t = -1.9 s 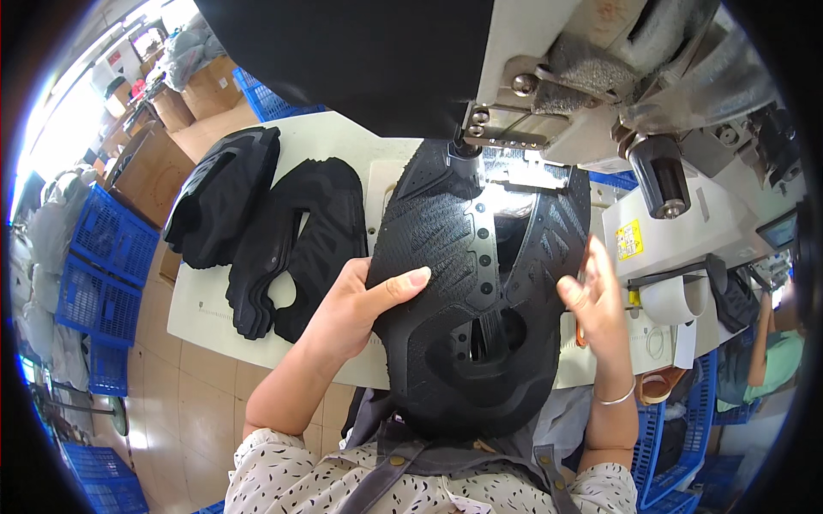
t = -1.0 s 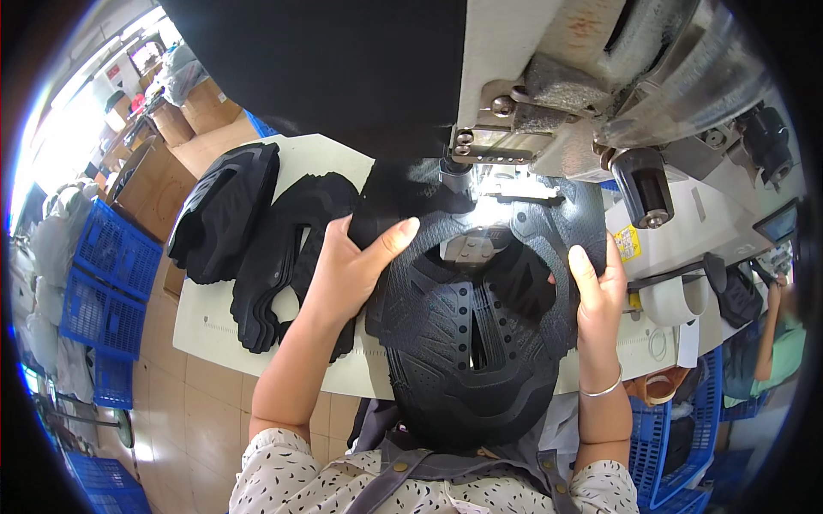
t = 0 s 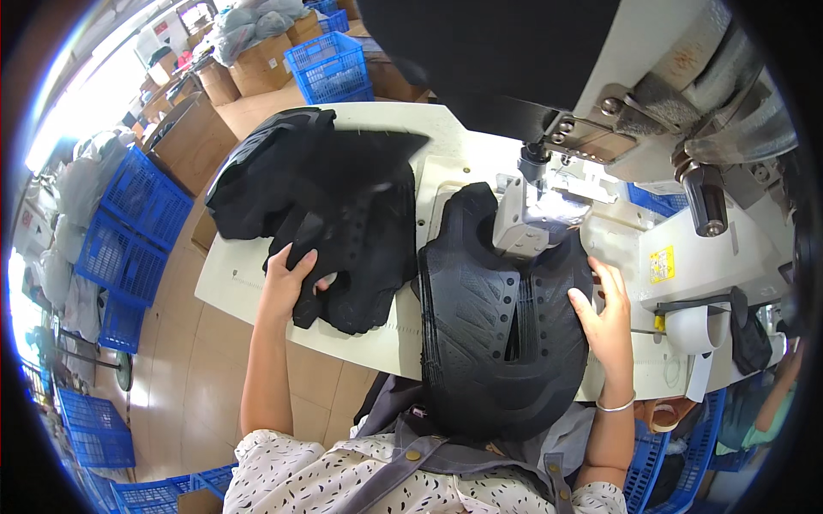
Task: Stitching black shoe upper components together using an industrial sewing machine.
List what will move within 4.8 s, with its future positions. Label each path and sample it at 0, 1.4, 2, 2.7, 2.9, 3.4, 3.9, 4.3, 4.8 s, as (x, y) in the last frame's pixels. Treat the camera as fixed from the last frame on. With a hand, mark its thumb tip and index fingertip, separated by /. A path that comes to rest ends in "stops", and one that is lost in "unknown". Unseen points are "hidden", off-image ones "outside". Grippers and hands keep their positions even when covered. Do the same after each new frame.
black shoe upper: (345, 199) (376, 220) stops
black shoe upper: (502, 328) (502, 328) (519, 330) (515, 296) (526, 280) (531, 272) (539, 253) (549, 226) (556, 226)
right hand: (576, 292)/(590, 262) (599, 292)/(597, 267) (586, 337)/(600, 296) (607, 284)/(605, 262) (615, 281)/(613, 250) (614, 300)/(614, 260) (611, 290)/(613, 259) (615, 240)/(614, 220) (588, 264)/(577, 261)

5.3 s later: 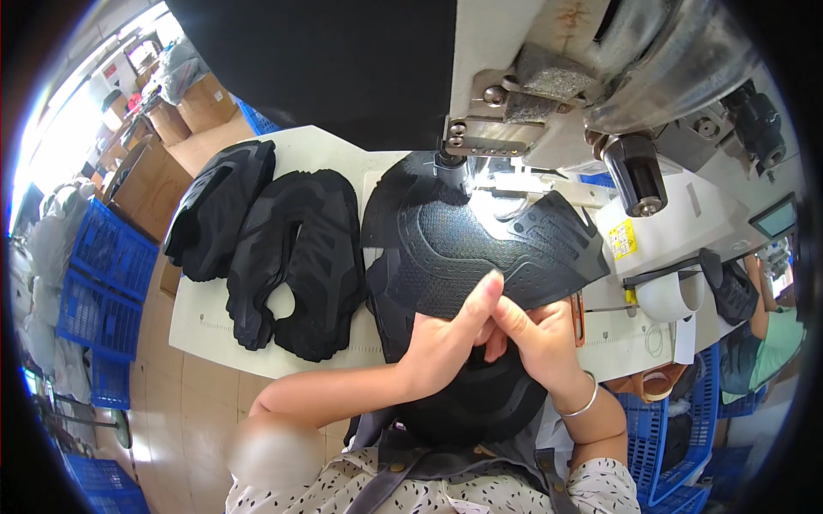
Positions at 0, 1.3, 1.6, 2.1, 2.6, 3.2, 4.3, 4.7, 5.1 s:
black shoe upper: (478, 235) (483, 238) (482, 241) (472, 263) (467, 276) (472, 241) (294, 223) (283, 256) (304, 252)
left hand: (499, 293)/(503, 327) (462, 230)/(463, 239) (449, 221)/(455, 231) (492, 299)/(496, 309) (408, 282)/(423, 283) (407, 242)/(403, 252) (266, 265)/(266, 259) (240, 266)/(233, 256) (387, 338)/(360, 277)
right hand: (496, 304)/(485, 317) (577, 228)/(573, 198) (578, 241)/(574, 209) (549, 307)/(551, 264) (544, 301)/(554, 245) (573, 273)/(570, 252) (544, 247)/(550, 221) (538, 297)/(551, 262) (551, 272)/(552, 249)

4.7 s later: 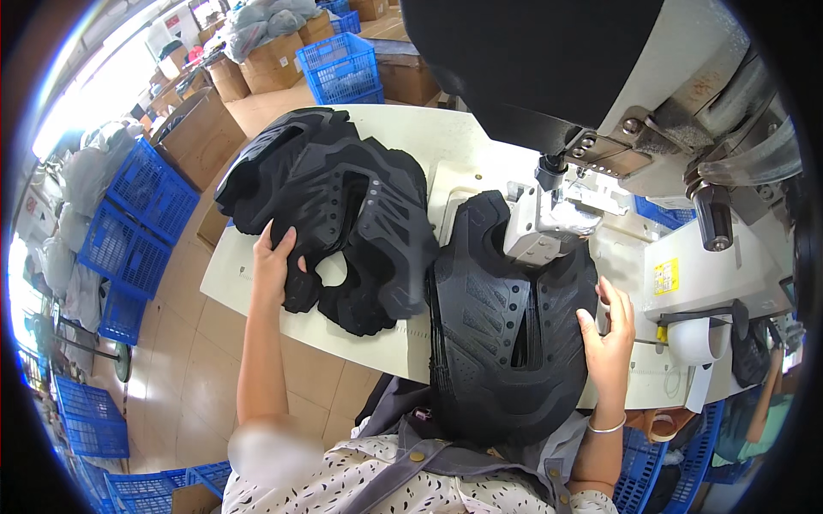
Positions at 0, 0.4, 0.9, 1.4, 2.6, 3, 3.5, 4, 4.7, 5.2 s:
black shoe upper: (345, 225) (371, 226) stops
black shoe upper: (508, 328) (508, 328) (526, 339) (526, 324) (551, 277) (560, 254) (567, 237) (562, 244) (542, 249) (554, 248)
left hand: (296, 227)/(288, 216) (440, 325)/(427, 260) (480, 367)/(479, 304) (468, 333)/(484, 294) (514, 290)/(518, 303) (527, 242)/(536, 252) (515, 191)/(528, 191) (551, 320)/(553, 314) (537, 246)/(535, 244) (535, 230)/(533, 228)
right hand: (584, 313)/(602, 282) (600, 292)/(604, 270) (570, 361)/(560, 340) (602, 343)/(588, 306) (609, 334)/(606, 311) (620, 295)/(610, 281) (600, 275)/(586, 268) (566, 302)/(550, 319) (618, 269)/(616, 240) (639, 251)/(639, 219)

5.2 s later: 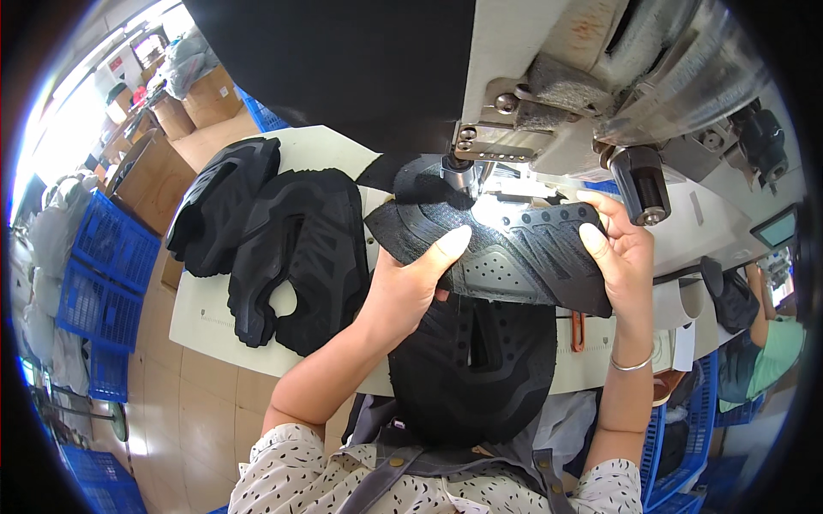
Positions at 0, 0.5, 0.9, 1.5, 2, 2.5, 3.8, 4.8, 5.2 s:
black shoe upper: (486, 244) (479, 246) (479, 258) (470, 269) (474, 275) (478, 233) (217, 185) (309, 251) (309, 251)
left hand: (461, 229)/(462, 228) (443, 212)/(452, 221) (501, 291)/(502, 315) (430, 269)/(443, 261) (420, 307)/(424, 306) (413, 242)/(416, 246) (199, 242)/(196, 208) (452, 385)/(465, 333) (465, 397)/(477, 341)
right hand: (584, 229)/(581, 195) (581, 249)/(580, 212) (561, 287)/(566, 247) (555, 257)/(556, 221) (548, 332)/(561, 284) (577, 271)/(573, 251) (535, 277)/(548, 246) (558, 259)/(557, 250) (562, 318)/(573, 284)

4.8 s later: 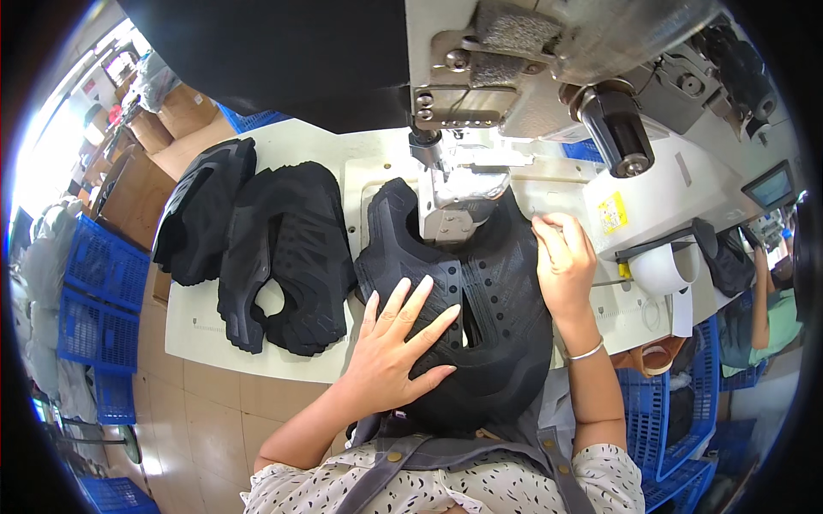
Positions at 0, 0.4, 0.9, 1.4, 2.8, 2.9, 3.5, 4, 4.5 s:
black shoe upper: (460, 315) (460, 315) (467, 321) (465, 303) (468, 248) (470, 246) (473, 207) (480, 209) (464, 215)
left hand: (448, 369)/(454, 315) (461, 380)/(468, 322) (454, 379)/(440, 314) (389, 308)/(465, 299) (441, 277)/(447, 289) (442, 272)/(447, 286) (429, 186)/(437, 193) (405, 175)/(419, 172) (480, 257)/(483, 245)
right hand: (544, 231)/(542, 222) (554, 290)/(561, 255) (549, 321)/(551, 272) (540, 319)/(515, 274) (563, 255)/(558, 226) (561, 249)/(554, 217) (547, 183)/(541, 169) (544, 209)/(536, 198) (523, 259)/(505, 264)

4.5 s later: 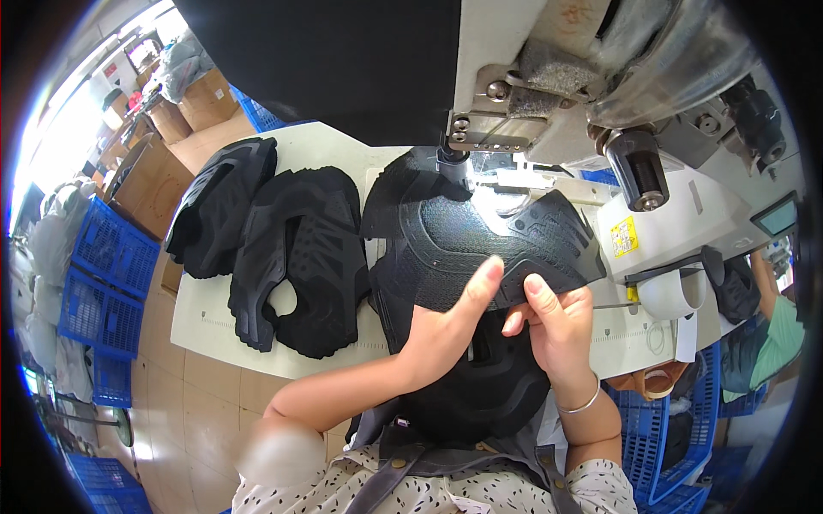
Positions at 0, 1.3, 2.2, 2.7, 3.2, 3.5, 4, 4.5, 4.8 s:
black shoe upper: (478, 231) (482, 239) (470, 270) (472, 266) (476, 214) (474, 204) (417, 163) (292, 260) (303, 256)
left hand: (493, 274)/(496, 262) (450, 213)/(453, 199) (446, 290)/(463, 288) (405, 281)/(411, 285) (405, 211)/(398, 220) (393, 186)/(383, 192) (392, 134)/(394, 119) (249, 248)/(241, 228) (256, 246)/(238, 218)
right hand: (535, 279)/(517, 282) (576, 221)/(570, 197) (596, 285)/(603, 243) (567, 308)/(580, 266) (574, 244)/(576, 209) (573, 231)/(575, 196) (567, 195)/(557, 176) (527, 262)/(538, 236) (534, 252)/(543, 239)

